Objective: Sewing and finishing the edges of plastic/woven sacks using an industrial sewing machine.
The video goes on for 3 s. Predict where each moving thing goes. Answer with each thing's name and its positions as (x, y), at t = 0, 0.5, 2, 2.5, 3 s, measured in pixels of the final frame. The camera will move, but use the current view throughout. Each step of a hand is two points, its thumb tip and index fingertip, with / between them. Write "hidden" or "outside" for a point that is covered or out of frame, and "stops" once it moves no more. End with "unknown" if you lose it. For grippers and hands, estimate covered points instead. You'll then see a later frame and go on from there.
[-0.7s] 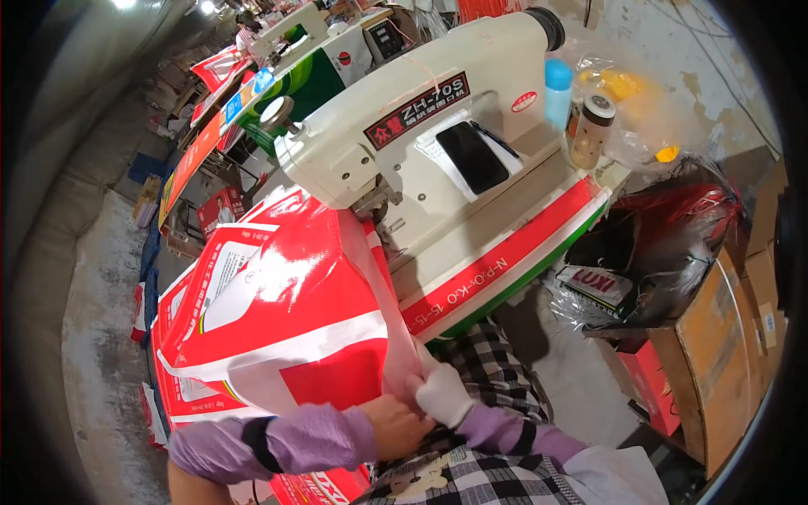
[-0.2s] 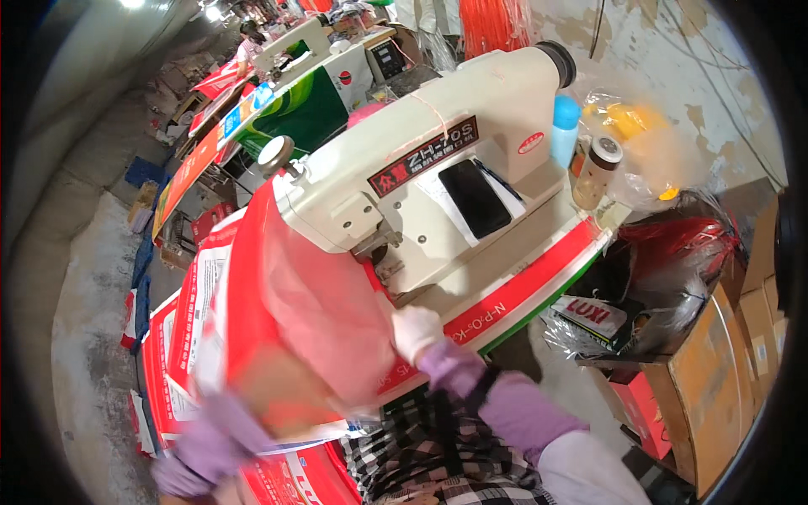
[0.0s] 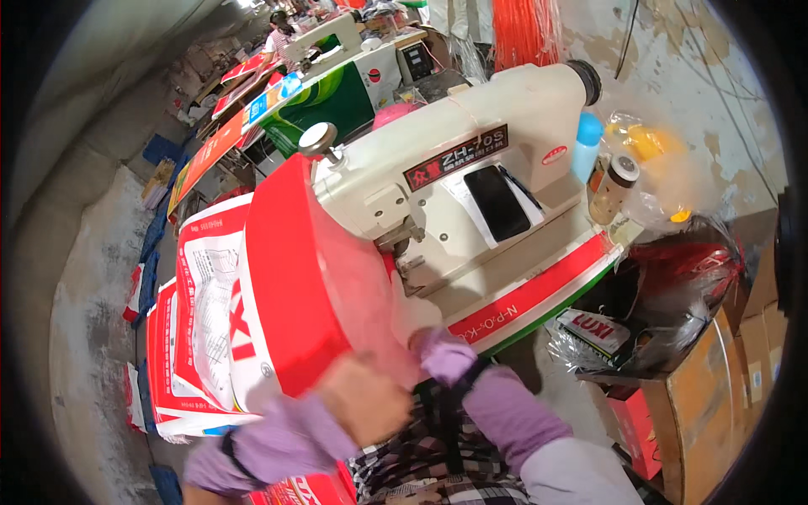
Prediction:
red and white woven fertilizer sack: (297, 297) (314, 285) (269, 344) (268, 359) (276, 322)
left hand: (397, 414)/(386, 408) (378, 385)/(366, 373) (420, 340)/(423, 317) (409, 321)/(399, 290) (244, 441)/(228, 407)
right hand: (397, 310)/(405, 275) (415, 369)/(418, 327) (398, 433)/(408, 427) (399, 426)/(419, 427) (409, 382)/(408, 363)

